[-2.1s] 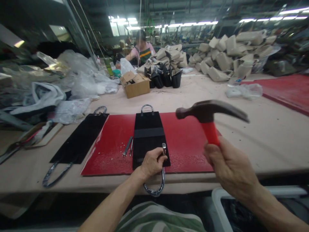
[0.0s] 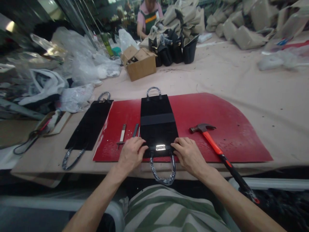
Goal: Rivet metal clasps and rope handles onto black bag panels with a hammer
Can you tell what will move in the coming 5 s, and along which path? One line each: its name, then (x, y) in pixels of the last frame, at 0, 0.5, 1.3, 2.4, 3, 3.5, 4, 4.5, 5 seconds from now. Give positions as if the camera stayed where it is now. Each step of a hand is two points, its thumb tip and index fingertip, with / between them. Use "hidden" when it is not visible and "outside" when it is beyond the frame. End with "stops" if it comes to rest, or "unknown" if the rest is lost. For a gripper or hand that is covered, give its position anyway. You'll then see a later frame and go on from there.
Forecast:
flat steel chisel punch: (135, 131) (135, 131) (135, 131) (135, 131) (136, 129) (130, 129) (151, 138) (151, 140) (153, 142)
left hand: (145, 144)/(144, 143) (145, 153)/(151, 154) (143, 155)/(151, 154) (148, 153)/(155, 150) (137, 135)/(133, 134) (137, 131)/(133, 130) (156, 143)/(155, 139) (155, 143)/(155, 140) (157, 145)/(158, 142)
right hand: (177, 150)/(171, 147) (180, 150)/(171, 150) (170, 158)/(169, 151) (170, 151)/(169, 141) (171, 153)/(169, 141) stops

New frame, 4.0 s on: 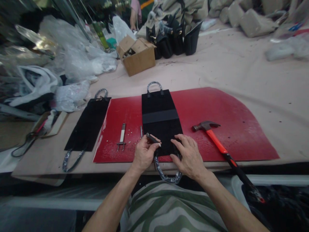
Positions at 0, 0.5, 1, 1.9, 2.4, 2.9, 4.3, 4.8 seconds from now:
claw hammer with orange and black handle: (222, 150) (222, 150) (222, 150) (218, 151) (228, 140) (198, 150) (215, 144) (215, 144)
flat steel chisel punch: (153, 139) (152, 140) (155, 143) (159, 143) (161, 142) (162, 142) (155, 144) (159, 144)
left hand: (158, 143)/(156, 140) (157, 143)/(157, 140) (159, 146)/(160, 143) (161, 147)/(164, 144) (161, 147)/(164, 144) (162, 147)/(164, 144) (161, 146)/(163, 144) (164, 146)/(166, 143)
right hand: (173, 153)/(171, 141) (173, 153)/(171, 141) (173, 153)/(171, 141) (214, 151)/(220, 155) (215, 154)/(220, 167) (210, 161)/(218, 172) (176, 153)/(175, 138) (176, 153)/(175, 138)

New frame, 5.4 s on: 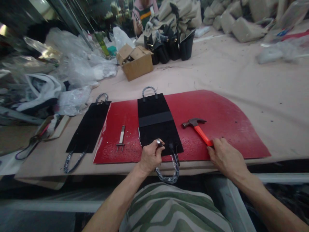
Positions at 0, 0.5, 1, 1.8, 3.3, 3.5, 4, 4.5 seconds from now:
claw hammer with orange and black handle: (208, 142) (218, 125) (283, 113) (209, 142) stops
flat steel chisel punch: (159, 143) (161, 141) (162, 142) (161, 144) (128, 129) stops
left hand: (161, 146)/(164, 144) (162, 146)/(165, 144) (162, 147)/(165, 145) (164, 147)/(165, 145) (123, 136)/(120, 137) (122, 136)/(120, 137) (121, 140)/(117, 143) (122, 139)/(119, 143)
right hand: (210, 146)/(213, 148) (209, 137)/(214, 148) (216, 151)/(220, 162) (173, 151)/(174, 136) (168, 155)/(169, 138) stops

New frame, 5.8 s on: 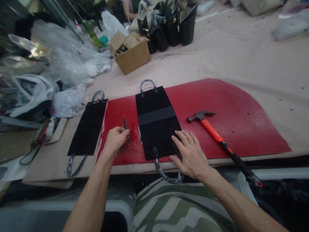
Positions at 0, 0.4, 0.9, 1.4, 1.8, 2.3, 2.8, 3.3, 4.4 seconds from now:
two-pronged metal punch: (126, 131) (123, 130) hidden hidden hidden (120, 140) stops
thin round metal punch: (140, 133) (140, 133) (140, 133) (138, 134) (137, 130) (151, 134) (152, 138) (155, 141) (163, 146)
left hand: (129, 130)/(127, 133) (127, 129)/(124, 132) (132, 133)/(128, 132) (137, 133)/(135, 135) (137, 134)/(134, 137) (157, 135)/(150, 131) (157, 139)/(156, 138) (158, 143)/(159, 141) (162, 147)/(166, 145)
right hand: (172, 154)/(172, 137) (172, 152)/(172, 136) (172, 152)/(171, 136) (172, 152)/(172, 136) (172, 153)/(172, 137) (171, 154)/(171, 137) (171, 154)/(171, 137) (171, 154)/(171, 137) (213, 145)/(216, 152)

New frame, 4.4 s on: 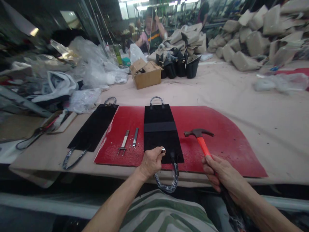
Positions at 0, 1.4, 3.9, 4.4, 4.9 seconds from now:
claw hammer with orange and black handle: (208, 155) (198, 149) hidden hidden hidden
black bag panel with rope handles: (161, 130) (161, 130) (159, 127) (98, 163) outside
thin round metal punch: (163, 151) (163, 149) (136, 138) stops
left hand: (162, 152)/(166, 152) (164, 152)/(166, 152) (160, 128)/(156, 126) (65, 185)/(81, 171) outside
right hand: (205, 153)/(206, 161) (196, 151)/(197, 151) unknown

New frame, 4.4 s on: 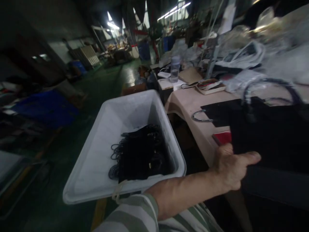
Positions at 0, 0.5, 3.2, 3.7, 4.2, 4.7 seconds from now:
black bag panel with rope handles: (275, 161) (160, 147) hidden hidden hidden hidden
black bag panel with rope handles: (220, 113) (220, 113) (220, 113) (227, 114) (234, 116) (255, 104)
left hand: (250, 146)/(238, 144) (140, 143)/(141, 142) unknown

